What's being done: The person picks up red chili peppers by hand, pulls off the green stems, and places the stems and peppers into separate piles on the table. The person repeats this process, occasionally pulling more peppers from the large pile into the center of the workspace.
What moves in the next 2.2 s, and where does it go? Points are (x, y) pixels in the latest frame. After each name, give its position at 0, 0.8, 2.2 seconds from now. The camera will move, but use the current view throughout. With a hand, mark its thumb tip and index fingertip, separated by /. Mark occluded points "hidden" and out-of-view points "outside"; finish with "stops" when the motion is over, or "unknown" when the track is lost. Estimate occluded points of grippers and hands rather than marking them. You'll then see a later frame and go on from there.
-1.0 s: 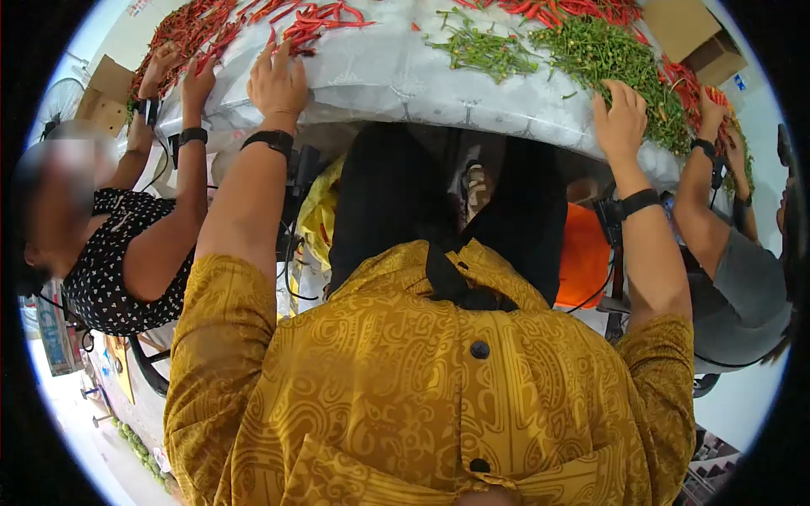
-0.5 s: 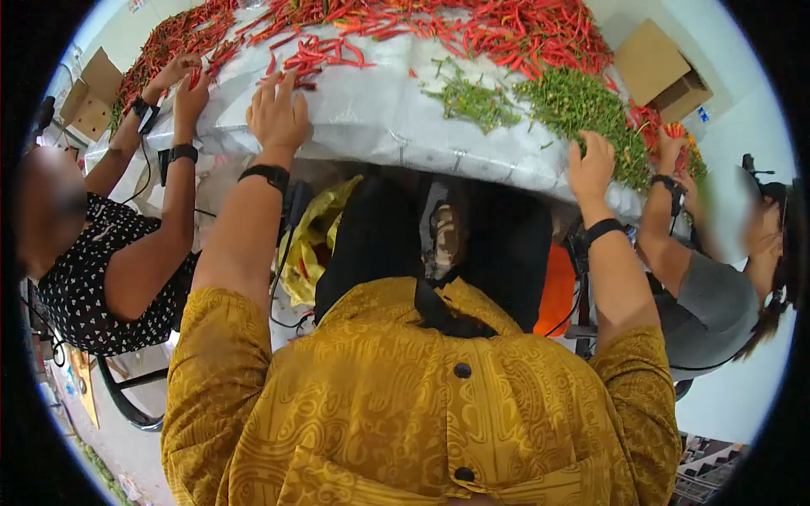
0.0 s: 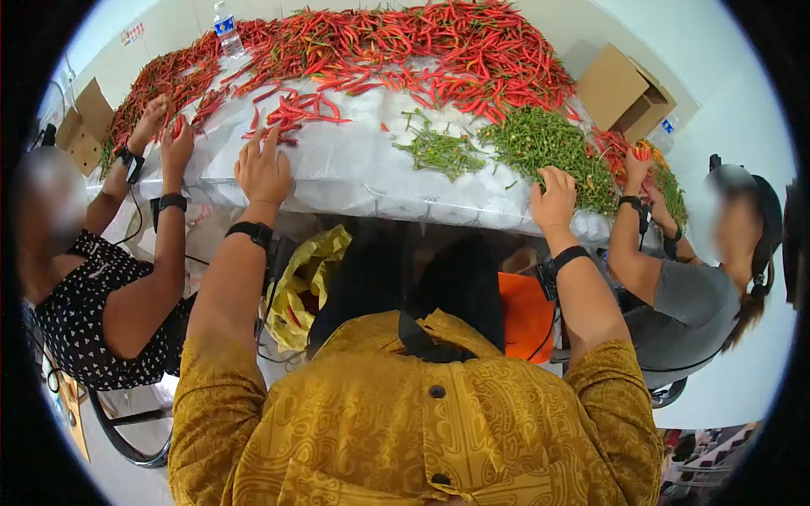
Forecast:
left hand: (281, 154)/(276, 128) (285, 139)/(277, 110) (440, 86)/(443, 80)
right hand: (538, 185)/(543, 172) (526, 131)/(528, 119) (477, 97)/(475, 86)

